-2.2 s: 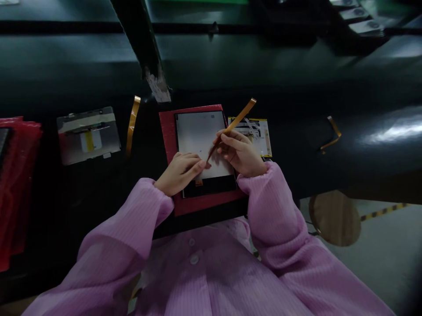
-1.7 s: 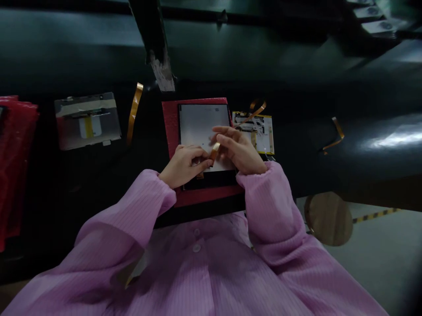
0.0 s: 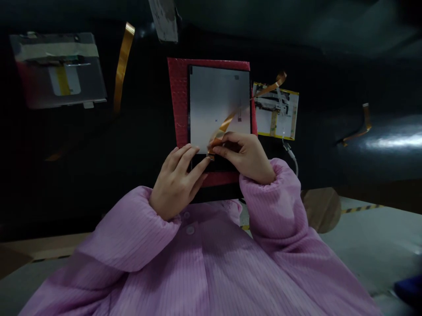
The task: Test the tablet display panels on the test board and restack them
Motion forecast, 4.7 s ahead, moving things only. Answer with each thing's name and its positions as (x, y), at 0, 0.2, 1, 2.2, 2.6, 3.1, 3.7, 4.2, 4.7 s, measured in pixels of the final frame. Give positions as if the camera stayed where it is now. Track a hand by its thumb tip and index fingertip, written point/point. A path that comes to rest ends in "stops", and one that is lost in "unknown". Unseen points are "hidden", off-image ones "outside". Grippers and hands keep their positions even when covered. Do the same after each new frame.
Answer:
tablet display panel: (220, 118) (220, 118) (220, 118) (220, 118) (220, 118) (220, 118) (220, 118) (228, 116) (230, 120)
long gold flex ribbon cable: (236, 112) (238, 111) (240, 108) (242, 113) (242, 112) (243, 111) (239, 105) (248, 105) (251, 103)
left hand: (203, 174)/(212, 159) (203, 175)/(211, 161) (202, 175)/(207, 161) (199, 173)/(210, 162) (199, 173)/(210, 162) (199, 173)/(213, 160) (200, 172)/(211, 159) (200, 173)/(215, 157) (196, 148)/(189, 136)
right hand: (210, 148)/(210, 147) (211, 150)/(209, 149) (211, 151)/(207, 155) (212, 153)/(209, 162) (212, 154)/(207, 160) (213, 154)/(208, 163) (244, 149)/(236, 140) (223, 172)/(229, 151) (221, 173)/(234, 137)

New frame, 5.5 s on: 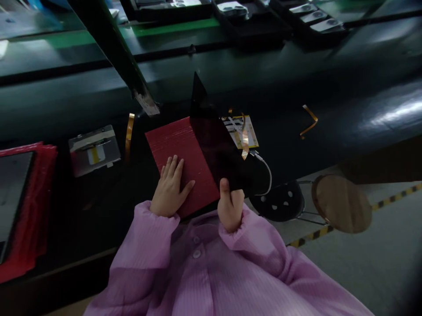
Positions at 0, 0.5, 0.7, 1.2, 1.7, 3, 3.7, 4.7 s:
tablet display panel: (214, 140) (199, 144) (195, 145) (196, 145) (199, 142) (199, 147) stops
long gold flex ribbon cable: (245, 139) (228, 146) (224, 148) (226, 149) (228, 146) (228, 144) (226, 144) (224, 143)
left hand: (193, 180)/(184, 158) (193, 172)/(195, 131) (194, 167)/(204, 133) (200, 167)/(201, 132) (203, 167)/(205, 131) (196, 152)/(199, 127) (191, 152)/(198, 125) (188, 150)/(197, 125)
right hand: (224, 177)/(214, 167) (203, 183)/(203, 162) (202, 195)/(215, 164) (259, 131)/(249, 127) (258, 137)/(246, 133) stops

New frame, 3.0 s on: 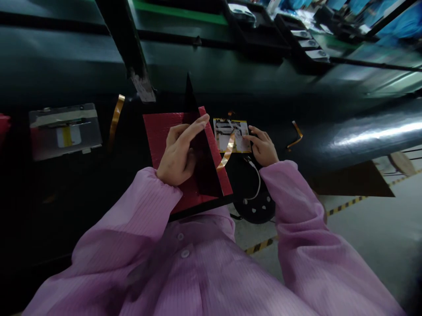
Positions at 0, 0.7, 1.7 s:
left hand: (198, 151)/(207, 124) (191, 149)/(207, 122) (188, 147)/(206, 122)

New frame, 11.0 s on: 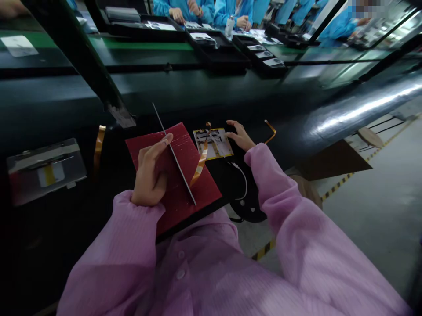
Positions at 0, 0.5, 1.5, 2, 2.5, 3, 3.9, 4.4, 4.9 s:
long gold flex ribbon cable: (203, 156) (205, 156) (199, 155) (197, 154) stops
left hand: (167, 170)/(166, 143) (172, 169)/(171, 143) (171, 168)/(173, 139) (167, 171)/(173, 139) (167, 172)/(172, 138) (168, 169)/(173, 139) (174, 165)/(181, 144) stops
right hand: (227, 133)/(225, 122) (223, 141)/(222, 129) stops

